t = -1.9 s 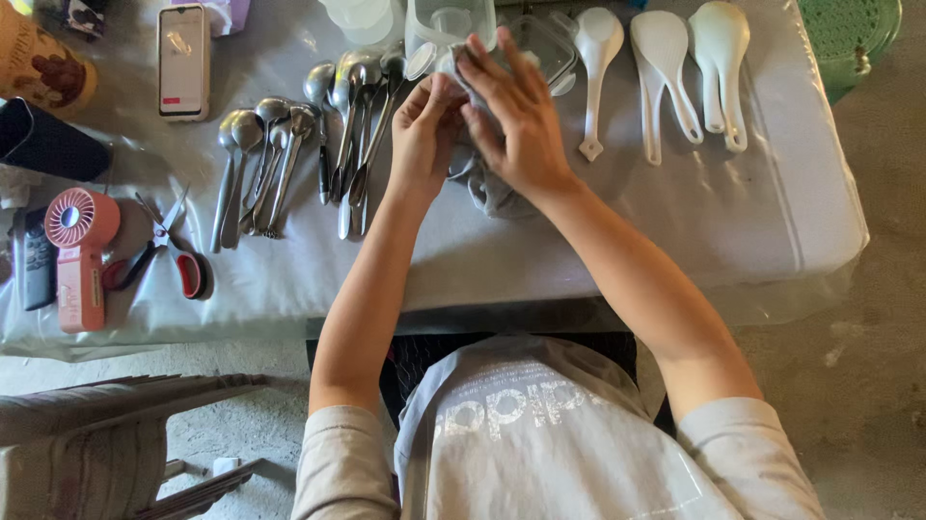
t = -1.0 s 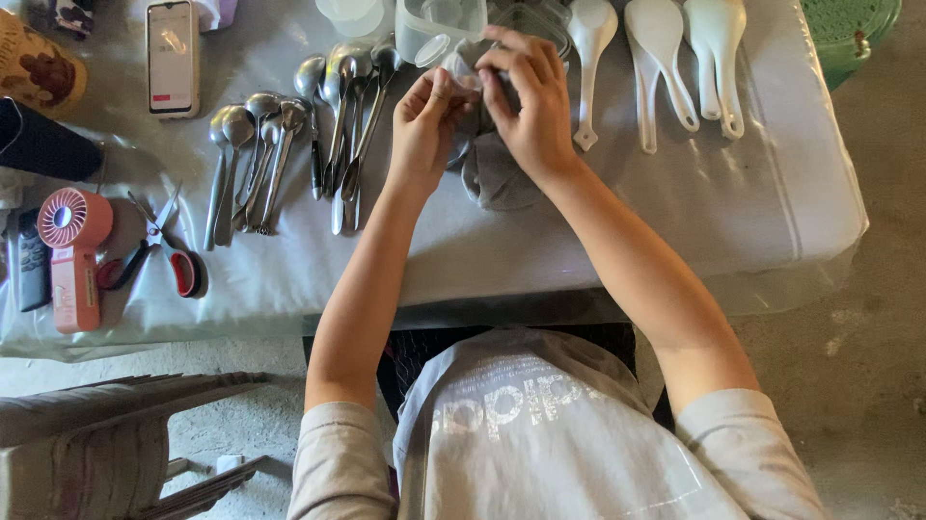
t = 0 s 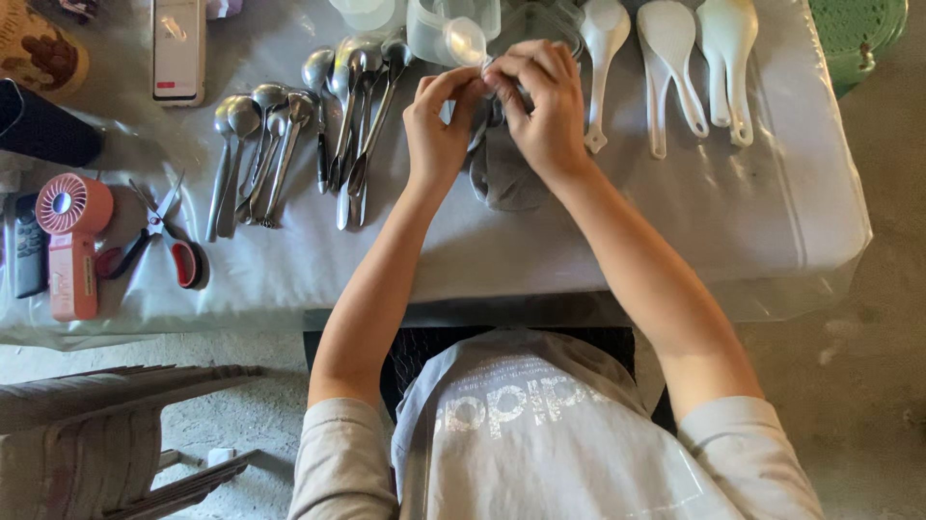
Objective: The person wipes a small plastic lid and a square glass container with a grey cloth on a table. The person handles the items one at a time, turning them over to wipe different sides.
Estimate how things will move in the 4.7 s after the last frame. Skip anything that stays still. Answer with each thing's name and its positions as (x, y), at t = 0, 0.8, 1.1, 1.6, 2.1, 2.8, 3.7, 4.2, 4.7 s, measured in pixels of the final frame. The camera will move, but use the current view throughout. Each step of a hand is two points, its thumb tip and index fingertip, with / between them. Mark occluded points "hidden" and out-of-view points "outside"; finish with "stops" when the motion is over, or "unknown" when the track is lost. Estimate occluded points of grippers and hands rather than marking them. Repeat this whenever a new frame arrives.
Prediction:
small clear plastic cup with hinged lid: (467, 46) (454, 51) (469, 65) (468, 79) (464, 65) (481, 68) (484, 70) (545, 54) (539, 40)
square translucent plastic container: (451, 23) (451, 23) (451, 23) (451, 23) (451, 23) (451, 23) (451, 23) (462, 38) (474, 48)
left hand: (477, 86)/(474, 68) (460, 75)/(467, 65) (447, 70)/(466, 65) (470, 86)/(446, 51) (464, 75)/(459, 53) (478, 84)/(470, 64) (478, 86)/(467, 51) (442, 63)/(434, 10) (449, 75)/(442, 58)
right hand: (490, 76)/(497, 71) (486, 78)/(486, 53) (505, 55)/(497, 35) (476, 105)/(483, 64) (468, 112)/(485, 77) (489, 90)/(500, 70) (501, 92)/(484, 51) (519, 45)/(548, 4) (538, 45)/(564, 21)

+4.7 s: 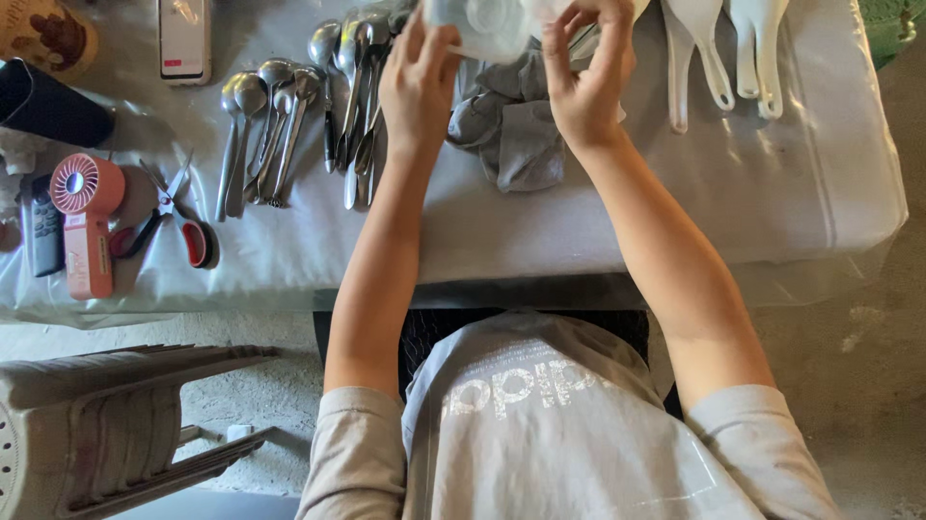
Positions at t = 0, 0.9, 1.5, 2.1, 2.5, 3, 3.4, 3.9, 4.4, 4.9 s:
small clear plastic cup with hinged lid: (550, 14) hidden hidden (571, 6) (528, 14) (495, 36) (484, 46) (481, 45) (465, 44) (475, 40)
square translucent plastic container: (480, 25) (505, 38) (499, 34) (458, 24) (450, 12) stops
left hand: (456, 54)/(448, 37) (489, 70)/(498, 58) (487, 67)/(484, 48) (449, 48)/(432, 31) (450, 47)/(402, 1) (471, 50)/(478, 31) (467, 47)/(477, 38) (454, 45)/(477, 33) (437, 43)/(460, 28) (478, 59)/(467, 18)
right hand: (548, 20)/outside (542, 49)/(531, 26) (510, 59)/(522, 15) (545, 10)/outside (511, 30)/outside (490, 68)/(498, 15) (487, 71)/(481, 23) (552, 4)/(539, 17) (530, 24)/(532, 29) (522, 27)/(526, 23)

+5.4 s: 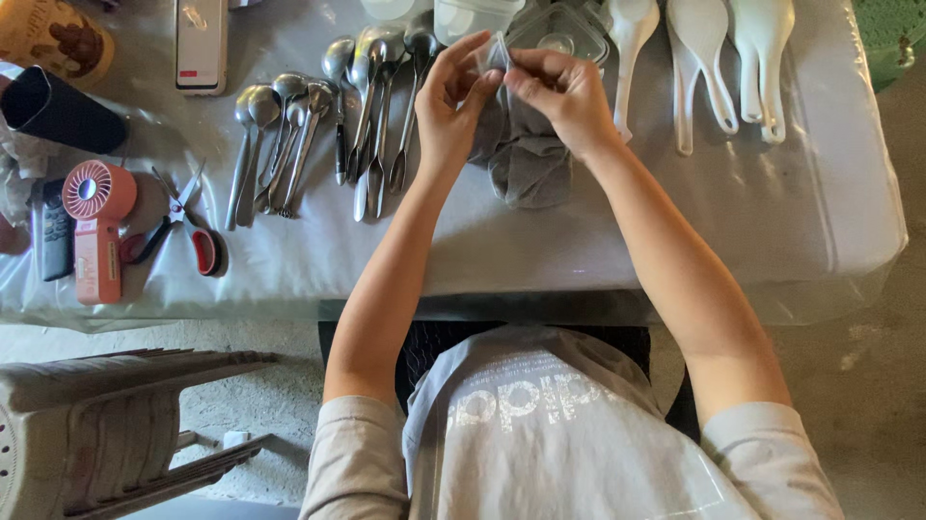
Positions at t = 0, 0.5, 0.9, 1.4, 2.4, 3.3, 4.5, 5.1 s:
grey cloth: (527, 147) (516, 153) (510, 145) (504, 142) (521, 136) (527, 138) (528, 140) (519, 146)
small clear plastic cup with hinged lid: (492, 55) (476, 85) (493, 59) (487, 58) (486, 56) (489, 57) stops
left hand: (498, 78)/(484, 38) (465, 58)/(488, 71) (488, 71)/(489, 56) (470, 56)/(491, 76) (480, 66)/(475, 68) (496, 81)/(479, 48) (503, 93)/(495, 49) (489, 59)/(486, 45)
right hand: (513, 77)/(506, 59) (486, 110)/(486, 80) (518, 81)/(509, 58) (506, 85)/(496, 65) (518, 77)/(521, 53) (521, 67)/(511, 46) (522, 85)/(516, 63) (519, 85)/(520, 61)

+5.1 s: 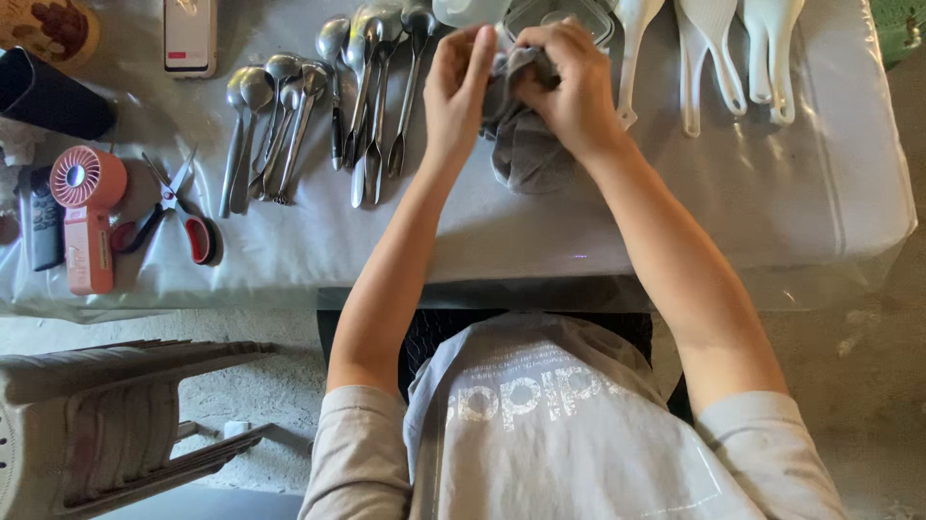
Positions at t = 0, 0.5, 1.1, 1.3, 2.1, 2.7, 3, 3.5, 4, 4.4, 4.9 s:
grey cloth: (524, 130) (529, 135) (531, 124) (525, 126) (536, 125) (531, 120) (525, 122) (528, 93) (521, 118) (517, 130) (522, 140)
small clear plastic cup with hinged lid: (496, 40) (503, 39) (509, 24) (502, 35) (515, 48) (504, 39) (490, 41) (469, 19) (495, 35) (493, 50) (449, 25)
left hand: (492, 39)/(489, 24) (496, 52)/(493, 36) (499, 53)/(488, 8) (494, 48)/(497, 22) (507, 80)/(518, 49) (491, 78)/(499, 27) (483, 69)/(485, 14) (449, 36)/(458, 45) (493, 59)/(474, 26) (484, 55)/(481, 23) (429, 29)/(447, 14)
right hand: (523, 67)/(524, 41) (520, 78)/(523, 51) (537, 52)/(539, 34) (528, 67)/(532, 45) (549, 44)/(535, 37) (528, 56)/(523, 56) (519, 54)/(520, 44) (559, 25)/outside (529, 48)/(518, 14) (517, 48)/(521, 43) (499, 79)/(501, 64)

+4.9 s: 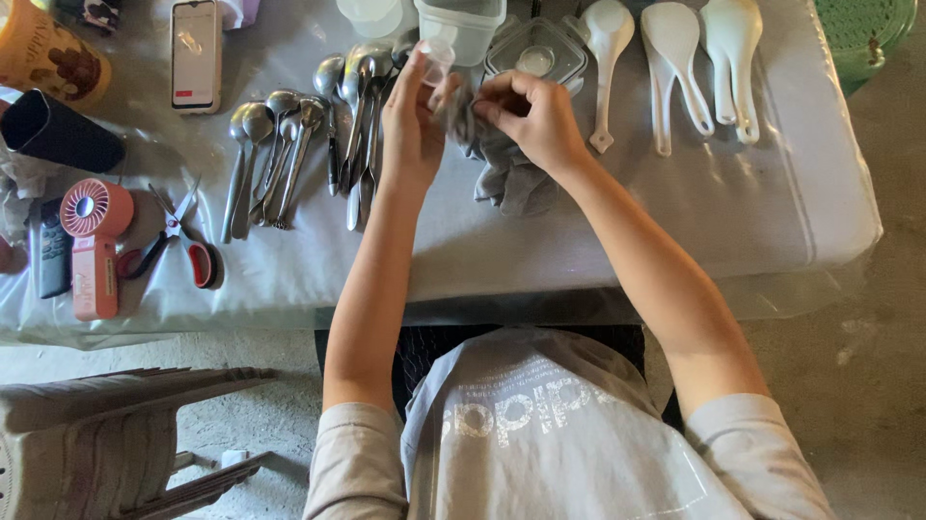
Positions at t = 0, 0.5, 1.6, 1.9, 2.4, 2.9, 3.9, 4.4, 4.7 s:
grey cloth: (506, 162) (496, 149) (496, 169) (500, 163) (503, 167) (504, 164) (498, 174) (497, 181) (488, 176)
small clear plastic cup with hinged lid: (435, 61) (432, 65) (467, 77) (482, 73) (486, 82) (466, 95) (483, 107) (461, 105) (443, 89)
left hand: (417, 65)/(433, 51) (407, 62)/(431, 42) (452, 77)/(461, 57) (472, 86)/(472, 54) (474, 88)/(467, 50) (479, 112)/(467, 58) (468, 89)/(480, 92) (438, 83)/(462, 75) (421, 74)/(457, 103)
right hand: (482, 107)/(484, 93) (503, 79)/(515, 64) (487, 96)/(488, 86) (501, 77)/(508, 55) (500, 82)/(503, 79) (498, 85)/(499, 76) (484, 103)/(507, 90) (464, 115)/(459, 101) (471, 115)/(463, 85)

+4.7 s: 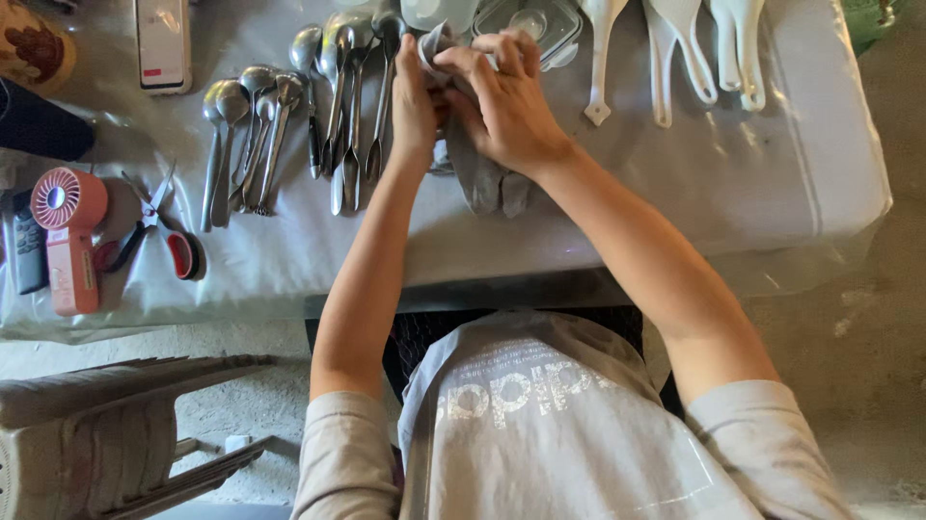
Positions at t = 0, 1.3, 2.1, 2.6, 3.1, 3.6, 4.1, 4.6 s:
grey cloth: (480, 156) (490, 134) (485, 152) (482, 153) (489, 162) (476, 150) (484, 158) (481, 166)
small clear plastic cup with hinged lid: (430, 61) (459, 43) (464, 59) (441, 66) (461, 55) (437, 58) (461, 58) (430, 64)
left hand: (405, 44)/(446, 75) (464, 69)/(451, 39) (449, 56)/(465, 57) (418, 40)/(454, 58) (436, 51)/(458, 43) (411, 37)/(437, 72) (437, 50)/(467, 64) (408, 40)/(439, 68)
right hand: (460, 89)/(450, 56) (495, 50)/(485, 42) (469, 69)/(472, 58) (458, 96)/(452, 76) (474, 97)/(451, 61) (463, 91)/(470, 86) (476, 76)/(472, 63) (454, 98)/(435, 79)

